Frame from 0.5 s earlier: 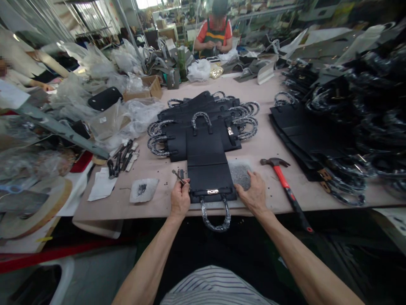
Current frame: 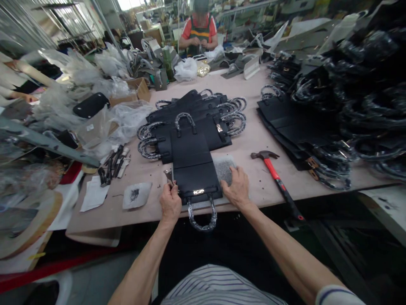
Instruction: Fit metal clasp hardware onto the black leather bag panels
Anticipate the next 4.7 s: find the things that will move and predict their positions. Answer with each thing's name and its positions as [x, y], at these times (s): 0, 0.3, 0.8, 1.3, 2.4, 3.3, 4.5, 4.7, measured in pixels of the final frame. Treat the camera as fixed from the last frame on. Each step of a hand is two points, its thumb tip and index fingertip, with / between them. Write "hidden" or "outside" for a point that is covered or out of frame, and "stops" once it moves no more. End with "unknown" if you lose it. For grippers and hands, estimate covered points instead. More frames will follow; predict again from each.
black leather bag panel with handles: [192, 161] [192, 161] [189, 161] [188, 158] [192, 161] [201, 162] stops
flat metal tool with crosspiece: [169, 180] [166, 177] [155, 179] [155, 185] [154, 189] stops
grey work slab: [219, 176] [221, 175] [199, 197] [199, 197] [200, 193] [232, 180] [229, 174] [228, 174]
black strap with gold clasp: [199, 191] [199, 191] [197, 182] hidden hidden [209, 191] stops
left hand: [176, 186]/[177, 184] [174, 186]/[176, 183] [162, 187]/[164, 190] [173, 196]/[173, 191] [230, 210]/[225, 192] [194, 202]/[194, 191] [186, 209]/[182, 198] [186, 208]/[182, 198]
right hand: [225, 179]/[230, 167] [219, 194]/[218, 181] [214, 200]/[216, 201] [234, 161]/[228, 166] [231, 179]/[229, 184] [220, 227]/[222, 231] [227, 169]/[229, 158] [226, 169]/[228, 158]

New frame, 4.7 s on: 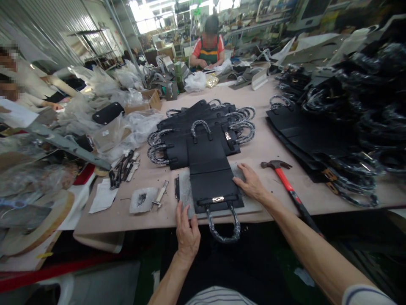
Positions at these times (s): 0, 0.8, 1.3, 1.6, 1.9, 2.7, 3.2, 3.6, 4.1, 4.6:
left hand: [192, 216]/[188, 205] [197, 215]/[193, 204] [197, 217]/[193, 204] [193, 219]/[193, 205] [192, 222]/[193, 207] [194, 222]/[193, 209] [193, 222]/[193, 210] [194, 223]/[192, 209] [197, 209]/[191, 194] [195, 187]/[187, 175]
right hand: [235, 178]/[237, 166] [236, 173]/[236, 163] [239, 177]/[238, 164] [247, 188]/[243, 177] [257, 216]/[252, 201] [257, 218]/[252, 202] [252, 217]/[249, 200] [245, 209]/[244, 192] [243, 197]/[242, 184] [237, 182]/[237, 171]

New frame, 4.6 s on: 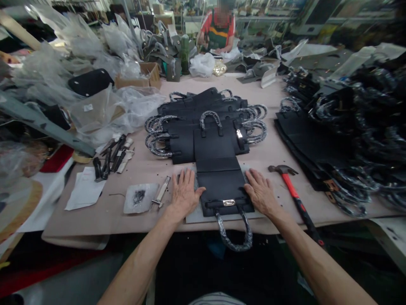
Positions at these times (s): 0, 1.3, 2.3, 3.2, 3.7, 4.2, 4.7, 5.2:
flat metal tool with crosspiece: [162, 191] [162, 191] [167, 181] [166, 187] [166, 191] stops
grey work slab: [244, 188] [266, 183] stops
black strap with gold clasp: [229, 202] [229, 202] [229, 202] [229, 202] [228, 201] [226, 200] [216, 224] hidden
left hand: [202, 187]/[193, 172] [197, 222]/[197, 211] [172, 187]/[170, 188] [179, 189]/[178, 188] [202, 199]/[199, 195] [213, 208]/[216, 207] [210, 214]/[217, 213] [208, 215]/[220, 210]
right hand: [246, 184]/[245, 171] [243, 184]/[246, 172] [244, 184]/[246, 171] [245, 184]/[246, 172] [245, 202]/[239, 199] [248, 203]/[240, 201] [242, 206]/[237, 205] [249, 213]/[248, 215]

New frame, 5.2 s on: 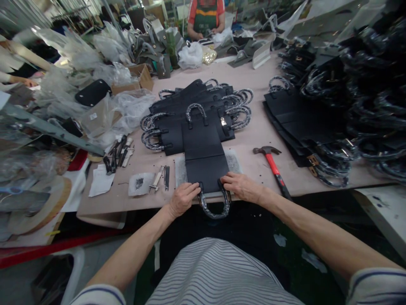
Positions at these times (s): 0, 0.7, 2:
flat metal tool with crosspiece: [157, 178] [160, 171] [148, 170]
left hand: [192, 193]/[202, 189] [168, 179]/[166, 180] [161, 181]/[161, 179]
right hand: [227, 190]/[227, 192] [223, 171]/[219, 171] [222, 174]/[218, 173]

